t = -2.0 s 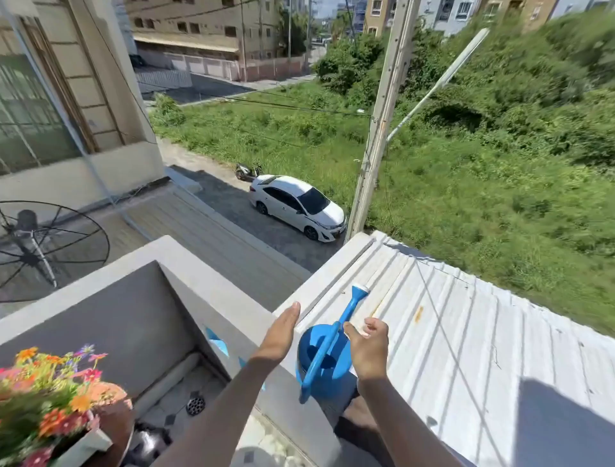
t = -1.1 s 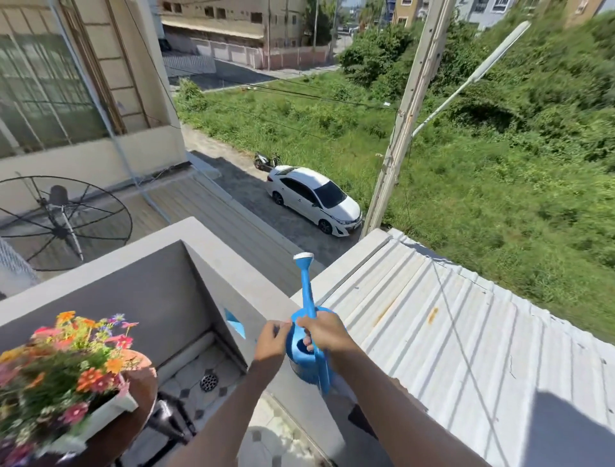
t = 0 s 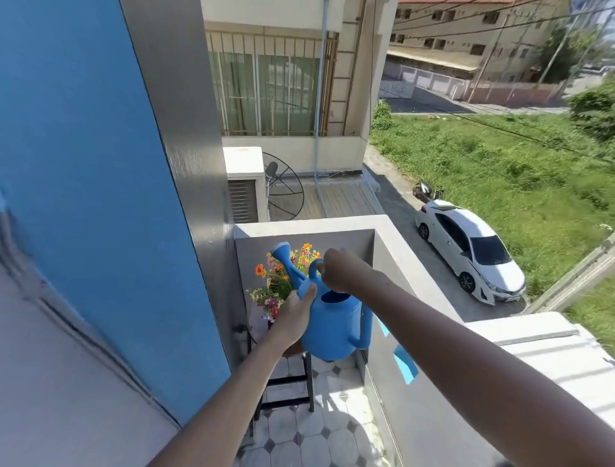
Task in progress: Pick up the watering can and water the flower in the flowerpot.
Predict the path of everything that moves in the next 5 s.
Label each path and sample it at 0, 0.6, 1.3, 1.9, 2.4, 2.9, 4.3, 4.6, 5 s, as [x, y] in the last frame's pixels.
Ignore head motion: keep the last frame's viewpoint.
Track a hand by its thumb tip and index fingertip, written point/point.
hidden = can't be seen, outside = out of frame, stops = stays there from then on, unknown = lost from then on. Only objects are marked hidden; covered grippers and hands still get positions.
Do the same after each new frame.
blue watering can: [332, 320] [337, 319] [366, 315] [344, 308] [332, 317] [332, 345] [374, 341] [354, 324] [339, 315]
left hand: [318, 282]/[325, 300] [317, 279]/[323, 301] [347, 274]/[355, 299] [321, 270]/[331, 291] [308, 277]/[317, 302] [307, 306]/[315, 329] [355, 293]/[358, 320] [333, 280]/[339, 307] [318, 272]/[323, 297]
right hand: [325, 260]/[325, 263] [329, 266]/[333, 261] [360, 262]/[362, 263] [332, 255]/[336, 253] [320, 265]/[324, 259] [315, 286]/[318, 283] [369, 280]/[375, 284] [350, 265]/[356, 268] [330, 259]/[332, 262]

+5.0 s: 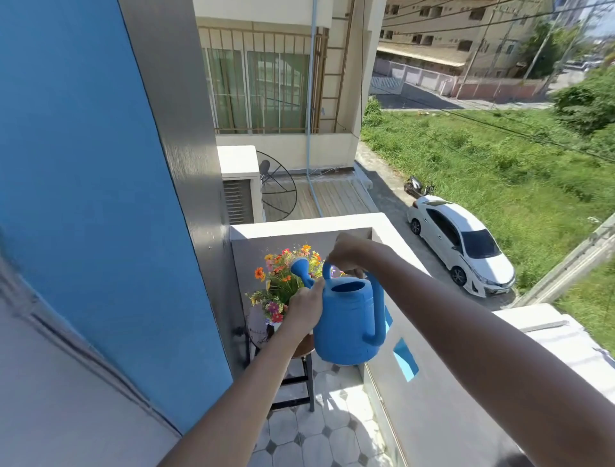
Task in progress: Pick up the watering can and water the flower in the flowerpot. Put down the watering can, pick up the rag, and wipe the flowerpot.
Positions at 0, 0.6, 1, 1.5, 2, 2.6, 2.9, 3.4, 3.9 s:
blue watering can: [345, 319] [364, 337] [403, 325] [479, 335] [499, 350] [497, 355] stops
brown rag: hidden hidden hidden outside outside outside outside outside [566, 466]
left hand: [323, 276]/[327, 300] [348, 297]/[346, 317] [396, 297]/[392, 300] [478, 314]/[477, 318] [508, 326]/[508, 331] [501, 329]/[500, 332] [509, 327]/[502, 323] [570, 445]/[541, 423] [551, 466]/[565, 466]
right hand: [334, 262]/[337, 265] [359, 280]/[368, 294] [414, 283]/[417, 303] [503, 311]/[496, 313] [523, 337]/[512, 334] [525, 341]/[517, 340] [537, 348]/[532, 346] outside [599, 462]/outside

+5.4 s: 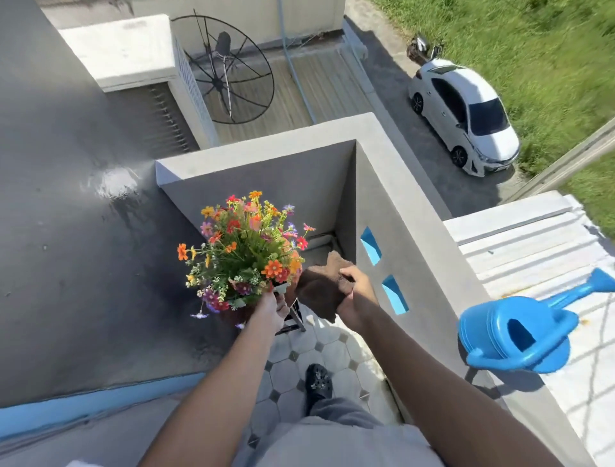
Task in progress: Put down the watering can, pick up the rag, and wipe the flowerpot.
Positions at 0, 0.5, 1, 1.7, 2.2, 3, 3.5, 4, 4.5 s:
white flowerpot with colorful flowers: [250, 262] [233, 251] [234, 216] [230, 193] [217, 192] [224, 190] [206, 186] [229, 183] [215, 176]
brown rag: [322, 287] [320, 256] [297, 197] [306, 175] [297, 238] [298, 174] [281, 233] [306, 174] [301, 216]
left hand: [274, 286]/[280, 291] [254, 277]/[258, 277] [244, 256]/[252, 265] [253, 248]/[260, 255] [243, 246]/[240, 249] [249, 251]/[256, 252] [234, 247]/[249, 242] [254, 246]/[258, 247] [244, 242]/[254, 244]
right hand: [337, 275]/[329, 269] [325, 254]/[322, 249] [303, 177]/[290, 190] [306, 169]/[301, 166] [291, 239]/[288, 235] [298, 165]/[294, 171] [277, 235]/[271, 223] [301, 182]/[295, 178] [297, 209]/[291, 201]

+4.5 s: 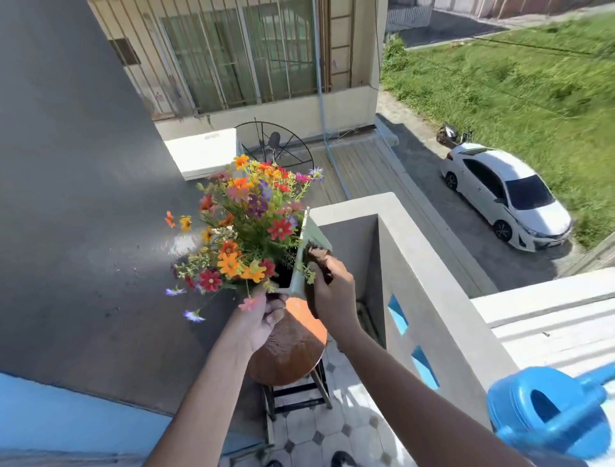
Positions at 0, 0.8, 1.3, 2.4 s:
white flowerpot with colorful flowers: [255, 241] [276, 244] [289, 232] [268, 240]
brown rag: [316, 270] [343, 270] [327, 272] [332, 247]
left hand: [271, 289]/[279, 290] [236, 279]/[244, 290] [262, 296]/[270, 306] [267, 273]/[274, 274]
right hand: [314, 264]/[310, 258] [333, 245]/[334, 252] [322, 264]/[330, 262] [377, 265]/[371, 263]

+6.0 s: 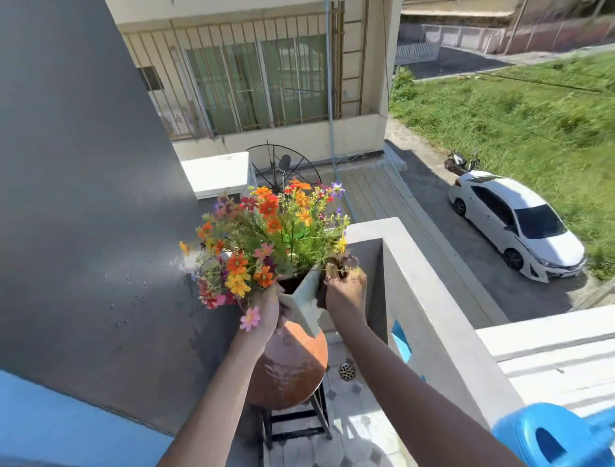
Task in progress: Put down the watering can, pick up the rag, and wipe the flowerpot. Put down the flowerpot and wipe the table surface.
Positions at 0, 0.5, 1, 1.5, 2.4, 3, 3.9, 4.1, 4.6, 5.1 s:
white flowerpot with colorful flowers: [277, 255] [278, 261] [280, 256] [258, 271] [239, 257] [227, 249] [227, 248] [227, 248] [229, 248] [231, 252]
brown rag: [334, 272] [335, 273] [348, 260] [302, 308] [280, 346] [234, 385] [301, 312] [285, 328] [250, 336] [240, 340]
left hand: [284, 303]/[286, 314] [282, 292]/[298, 313] [289, 292]/[304, 306] [273, 306]/[283, 320] [252, 288]/[259, 289] [237, 276]/[245, 278] [237, 270]/[244, 271] stops
right hand: [332, 263]/[327, 267] [328, 264]/[324, 272] [347, 258]/[344, 259] [305, 296]/[294, 294] [276, 344]/[280, 335] [239, 393]/[234, 385] [312, 313]/[310, 315] [294, 340]/[293, 332] [255, 343]/[251, 335] [244, 351]/[244, 343]

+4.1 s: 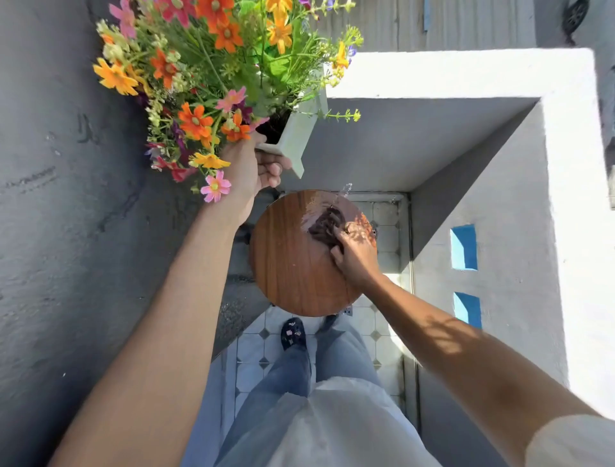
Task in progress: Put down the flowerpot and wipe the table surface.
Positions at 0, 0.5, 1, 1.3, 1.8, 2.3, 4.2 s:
white flowerpot with colorful flowers: [240, 87] [245, 86] [249, 97] [245, 109] [259, 146] [255, 164] [238, 112]
brown rag: [327, 224] [275, 227] [261, 230] [298, 244] [280, 251] [376, 246] [289, 222]
left hand: [261, 142]/[280, 153] [264, 135]/[281, 146] [268, 143]/[284, 155] [269, 156]/[283, 168] [278, 187]/[305, 210] [275, 207]/[296, 219] [260, 151]/[283, 168]
right hand: [337, 246]/[336, 231] [282, 239]/[277, 224] [267, 248]/[267, 234] [305, 263]/[301, 244] [281, 275]/[283, 259] [384, 261]/[380, 258] [296, 240]/[286, 226]

